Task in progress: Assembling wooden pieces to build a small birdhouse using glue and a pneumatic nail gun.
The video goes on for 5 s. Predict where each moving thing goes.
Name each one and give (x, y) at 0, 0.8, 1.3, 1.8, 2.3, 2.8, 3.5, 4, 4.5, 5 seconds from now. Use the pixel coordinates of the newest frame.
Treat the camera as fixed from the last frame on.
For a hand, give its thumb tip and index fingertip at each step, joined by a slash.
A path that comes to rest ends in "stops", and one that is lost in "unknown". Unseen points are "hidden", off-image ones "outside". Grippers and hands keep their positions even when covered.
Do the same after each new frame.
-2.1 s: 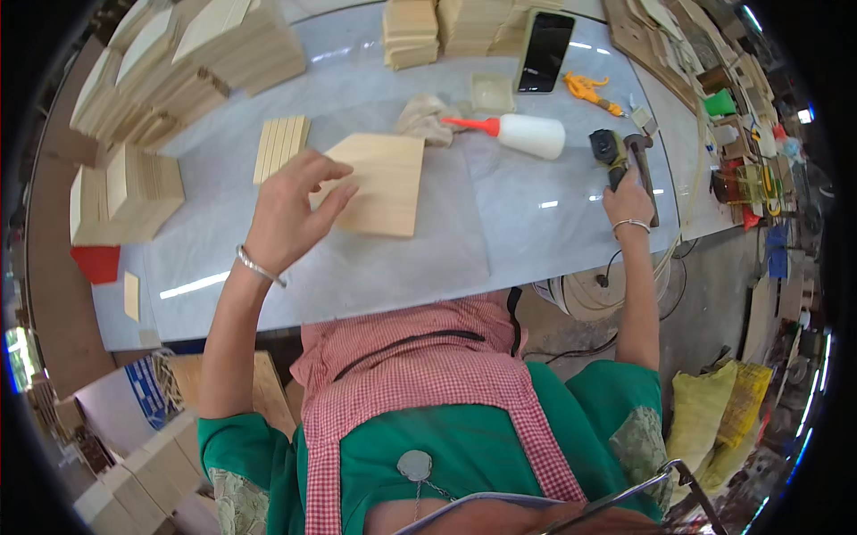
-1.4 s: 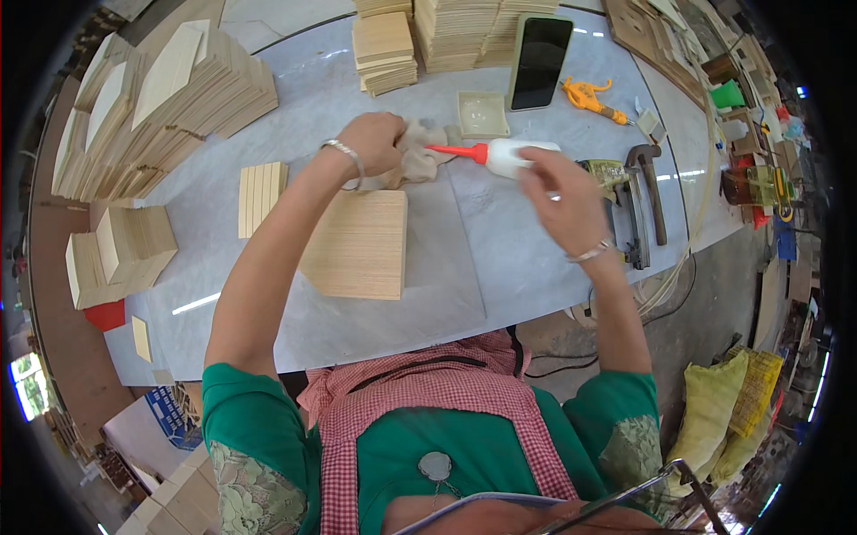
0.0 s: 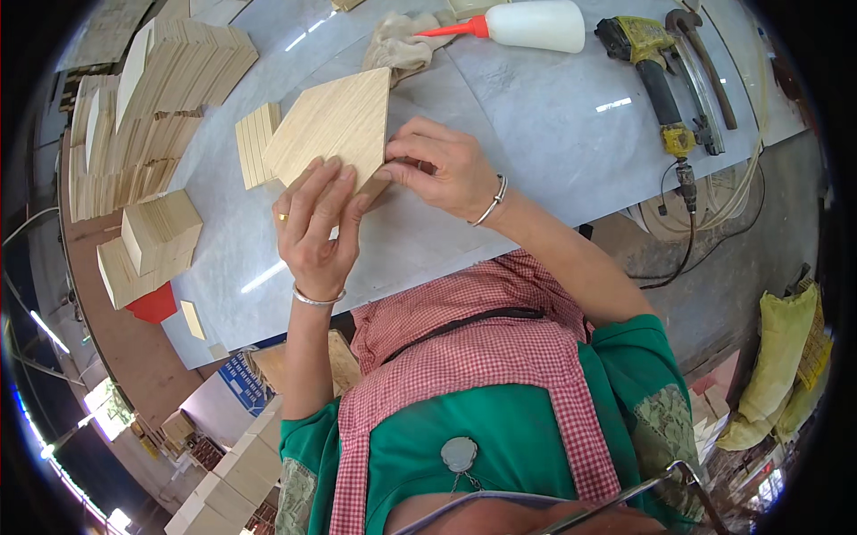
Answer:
yellow pneumatic nail gun: (656, 80) (656, 80) (656, 80) (656, 80) (656, 80) (656, 80) (656, 80) (656, 80) (663, 68) (477, 144)
right hand: (384, 175)/(388, 157) (383, 173)/(385, 159) (384, 172)/(387, 160) (388, 172)/(388, 160) (389, 169)/(388, 157) (390, 170)/(371, 156) (393, 168)/(372, 156) (603, 94)/(608, 66) (660, 101)/(680, 70) (478, 241)/(506, 219)

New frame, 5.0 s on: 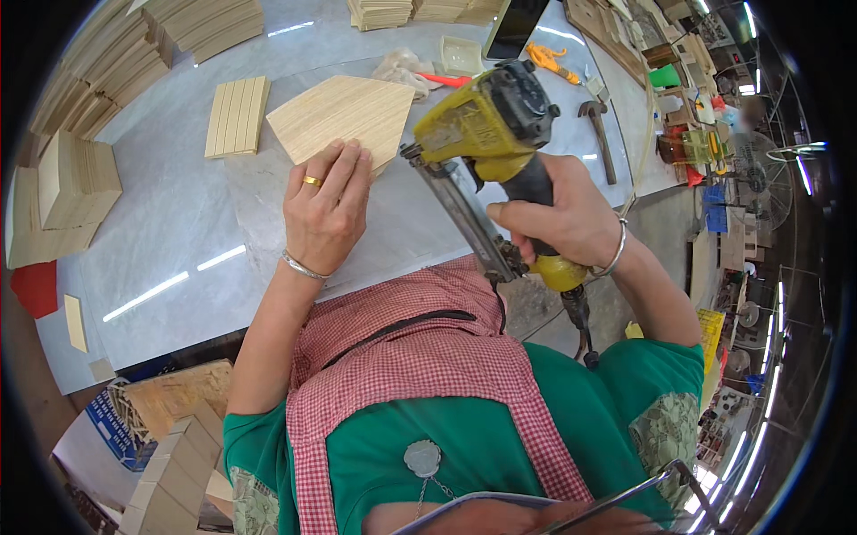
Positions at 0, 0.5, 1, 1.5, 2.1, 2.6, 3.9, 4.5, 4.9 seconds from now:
wooden birdhouse body: (343, 120) (339, 120) (334, 122) (331, 121) (331, 125) (348, 127) (342, 183) (343, 161) (341, 154)
yellow pneumatic nail gun: (498, 154) (460, 149) (433, 167) (380, 189) (404, 181) (577, 147) (554, 134) stops
white glue bottle with red nozzle: (455, 82) (455, 82) (455, 82) (455, 82) (455, 82) (455, 82) (496, 102) (538, 101) (434, 130)
left hand: (361, 176)/(366, 153) (364, 176)/(368, 153) (336, 205)/(349, 141) (322, 213)/(338, 135) (325, 214)/(341, 136) (330, 192)/(344, 105) (302, 246)/(269, 193) (319, 225)/(284, 147) (322, 222)/(288, 143)
right hand: (499, 212)/(503, 207) (482, 212)/(494, 213) (471, 234)/(481, 223) (437, 251)/(455, 233) (469, 243)/(474, 211) (571, 175)/(582, 155) (501, 89)/(511, 79) (562, 99)/(551, 80) (453, 109)/(445, 75)

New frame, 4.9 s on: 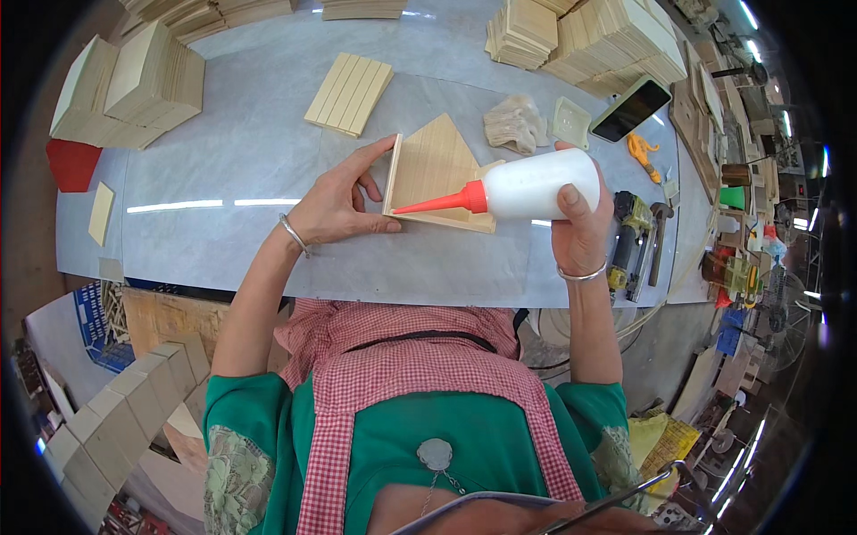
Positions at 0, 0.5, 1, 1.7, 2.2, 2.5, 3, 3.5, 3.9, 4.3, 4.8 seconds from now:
white glue bottle with red nozzle: (529, 187) hidden hidden (512, 103) (495, 162) (494, 169) (514, 179) (570, 204) (607, 225) (613, 221) (615, 191)

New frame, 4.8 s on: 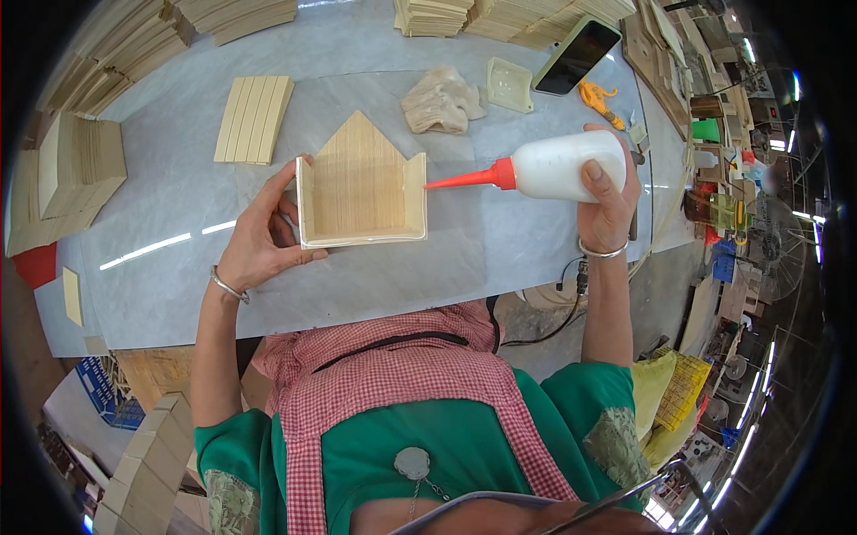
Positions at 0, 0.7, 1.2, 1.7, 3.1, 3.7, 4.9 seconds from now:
white glue bottle with red nozzle: (558, 167) (568, 135) (523, 139) (527, 143) (535, 143) stops
pentagonal wooden panel: hidden hidden hidden hidden (334, 119) (290, 160) (363, 162)
left hand: (324, 258)/(299, 159) (326, 257)/(300, 159) (289, 236)/(274, 154) unknown
right hand: (589, 163)/(594, 125) (611, 132)/(589, 118) (553, 132)/(556, 130) (567, 154)/(580, 143) (414, 173)/(418, 165) (376, 228)/(371, 211) (433, 151)/(433, 138)

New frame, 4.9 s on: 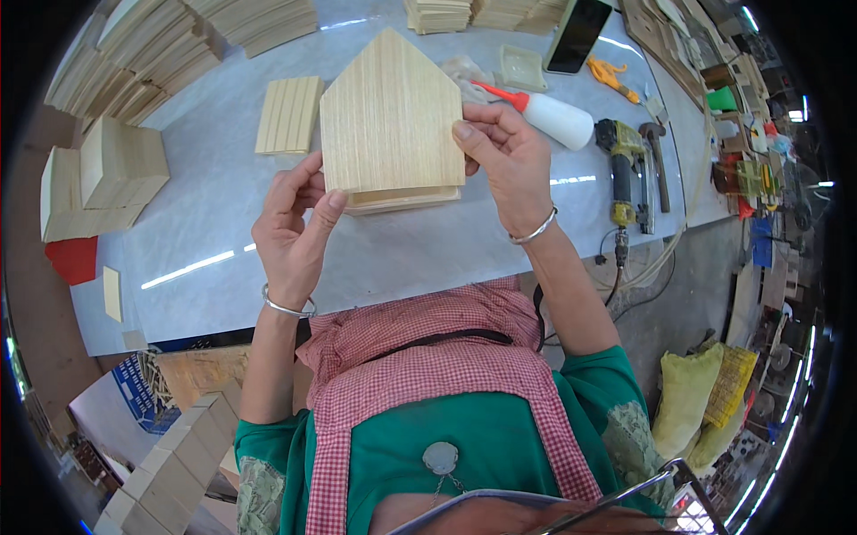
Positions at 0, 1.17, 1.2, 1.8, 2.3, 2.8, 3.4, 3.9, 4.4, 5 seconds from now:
pentagonal wooden panel: (392, 120) (401, 151) (399, 150) (400, 134) (401, 133) (402, 135) (398, 135) (402, 136) stops
left hand: (334, 188)/(322, 156) (353, 213)/(335, 184) (353, 214)/(336, 185) (352, 199)/(339, 176) (346, 203)/(339, 178) (343, 199)/(338, 175) (355, 200)/(345, 171) (349, 196)/(347, 174) stops
right hand: (457, 124)/(457, 115) (468, 172)/(475, 154) (467, 184)/(474, 164) (466, 190)/(473, 185) (471, 194)/(478, 191) (469, 192)/(474, 187) (470, 192)/(477, 184) (476, 198)/(476, 190) (477, 203)/(472, 184) (486, 194)/(484, 178)

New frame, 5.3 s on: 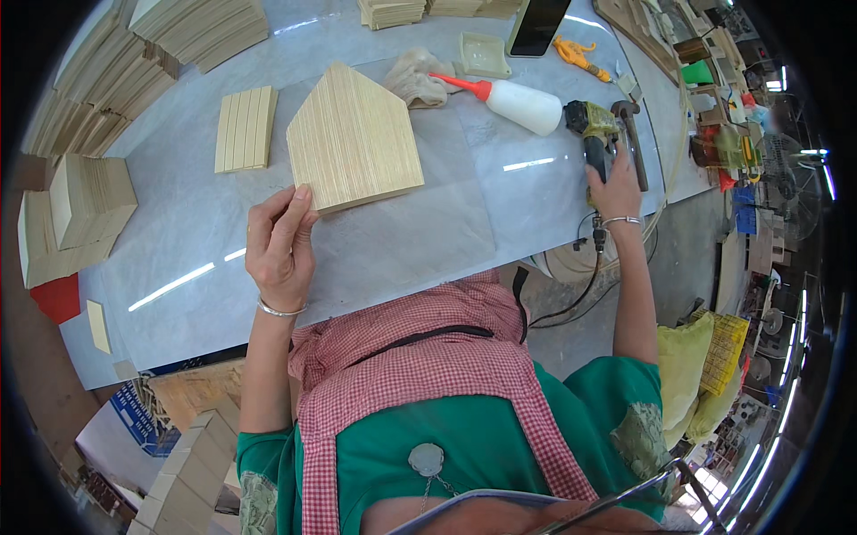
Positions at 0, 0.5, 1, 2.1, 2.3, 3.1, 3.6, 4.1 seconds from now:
wooden birdhouse body: (372, 199) (370, 201) (370, 202) (352, 206) (352, 206) (301, 168) (298, 165) (339, 204)
yellow pneumatic nail gun: (595, 140) (621, 165) (526, 195) (462, 195) (458, 197) (385, 202) (404, 198) (498, 169)
pentagonal wooden panel: (352, 140) (351, 142) (350, 141) (348, 140) (346, 140) (339, 131) (338, 128) (348, 139)
left hand: (311, 209)/(307, 188) (316, 208)/(309, 186) (319, 207)/(312, 185) (325, 208)/(313, 183) (325, 209)/(313, 183) (302, 224)/(314, 184) (294, 223)/(308, 181) (328, 206)/(300, 156)
right hand: (589, 165)/(612, 140) (610, 209)/(611, 185) (516, 266)/(525, 243) (467, 275)/(484, 252) (463, 280)/(482, 255) (408, 287)/(422, 248) (422, 289)/(447, 254) (493, 232)/(508, 205)

